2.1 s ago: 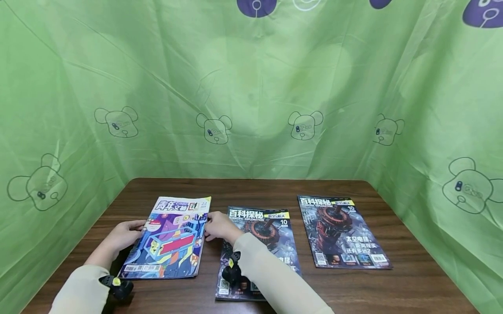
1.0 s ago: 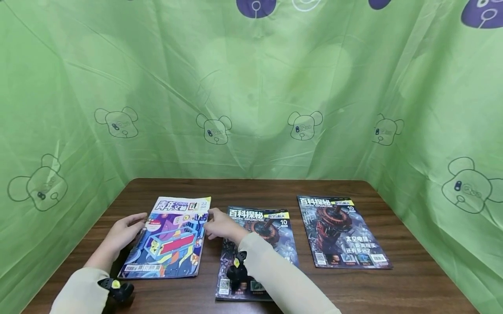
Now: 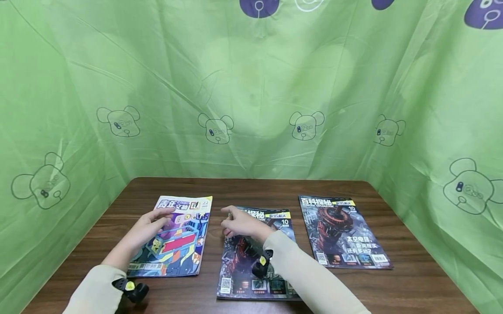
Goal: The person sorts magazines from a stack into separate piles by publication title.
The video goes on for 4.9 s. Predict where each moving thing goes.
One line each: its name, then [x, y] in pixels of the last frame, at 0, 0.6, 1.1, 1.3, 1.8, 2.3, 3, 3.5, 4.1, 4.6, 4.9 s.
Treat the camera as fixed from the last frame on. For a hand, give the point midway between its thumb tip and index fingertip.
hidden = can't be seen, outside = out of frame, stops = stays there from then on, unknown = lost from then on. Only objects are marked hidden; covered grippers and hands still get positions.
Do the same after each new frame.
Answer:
dark science magazine with red machine cover: [261, 251] [261, 251] [261, 251] [261, 251] [261, 251] [261, 251] [261, 251] [262, 251] [263, 248] [265, 246] [270, 242]
left hand: [168, 216] [185, 220] [198, 224] [203, 226] [215, 231] [221, 234] [224, 240] [226, 240] [227, 240] [229, 237] [233, 234]
right hand: [219, 219] [237, 220] [254, 220] [261, 222] [276, 225] [289, 230] [293, 236] [293, 237] [294, 234] [297, 233] [302, 231]

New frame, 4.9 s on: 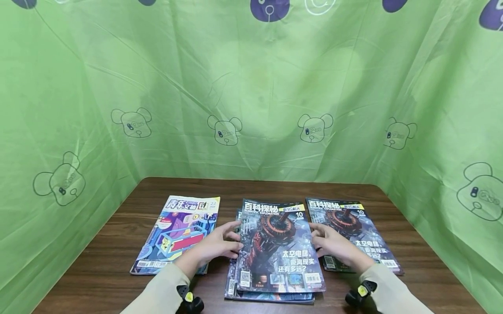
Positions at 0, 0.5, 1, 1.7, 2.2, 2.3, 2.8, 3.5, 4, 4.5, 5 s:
dark science magazine with red machine cover: [277, 244] [288, 237] [305, 235] [326, 232] [337, 230] [339, 230] [348, 230] [352, 233] stops
left hand: [241, 235] [251, 230] [268, 232] [291, 233] [304, 234] [307, 235] [317, 235] [321, 237] stops
right hand: [309, 233] [320, 227] [335, 223] [356, 220] [368, 219] [370, 220] [380, 220] [385, 222] [381, 230] [380, 229] [369, 222]

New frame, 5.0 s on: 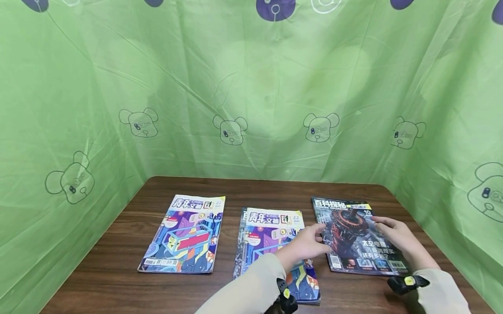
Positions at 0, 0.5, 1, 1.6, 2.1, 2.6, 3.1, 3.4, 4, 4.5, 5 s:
left hand: [329, 239] [318, 240] [298, 235] [268, 233] [251, 231] [245, 232] [245, 233] [245, 233] [246, 236] [249, 240] [251, 240]
right hand: [376, 222] [355, 220] [335, 224] [317, 231] [312, 235] [311, 237] [310, 239] [309, 240] [308, 241] [307, 239] [310, 237]

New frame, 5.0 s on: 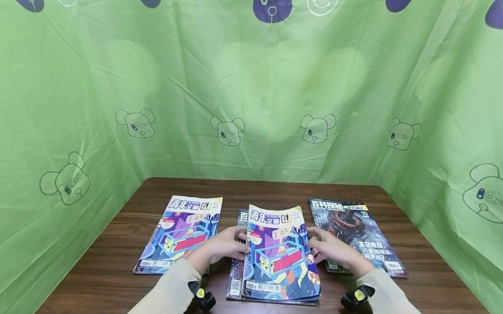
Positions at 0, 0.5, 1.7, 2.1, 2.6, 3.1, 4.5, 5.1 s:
colorful purple cartoon-cover magazine: [279, 250] [277, 248] [267, 240] [252, 239] [233, 235] [218, 233] [186, 231] [184, 232]
left hand: [248, 241] [247, 240] [236, 230] [223, 227] [202, 225] [187, 222] [156, 221] [154, 223]
right hand: [307, 238] [305, 237] [296, 229] [283, 228] [263, 224] [248, 222] [214, 222] [212, 224]

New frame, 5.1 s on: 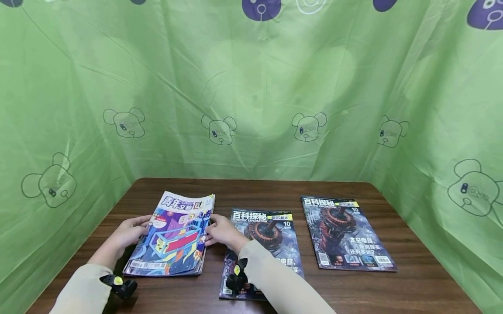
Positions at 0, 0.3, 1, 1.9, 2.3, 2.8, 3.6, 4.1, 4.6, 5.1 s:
left hand: [145, 225] [144, 227] [144, 227] [146, 221] [156, 219] [172, 220] [200, 227] [214, 233] [221, 236] [225, 238]
right hand: [204, 224] [204, 224] [206, 226] [209, 225] [215, 225] [229, 225] [257, 224] [271, 228] [288, 230] [298, 232]

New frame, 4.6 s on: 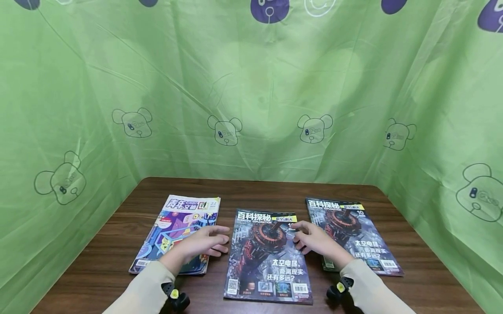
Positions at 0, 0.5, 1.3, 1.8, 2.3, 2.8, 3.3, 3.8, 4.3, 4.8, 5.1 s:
dark science magazine with red machine cover: [267, 254] [267, 254] [268, 252] [269, 251] [269, 250] [271, 248] [273, 243] [280, 237] [293, 233] [307, 232] [314, 229]
left hand: [226, 236] [230, 238] [234, 242] [235, 240] [235, 239] [237, 238] [238, 234] [240, 234] [252, 236] [267, 236] [275, 234]
right hand: [293, 232] [303, 234] [303, 234] [304, 234] [305, 235] [303, 238] [304, 235] [313, 230] [325, 227] [338, 226] [346, 224]

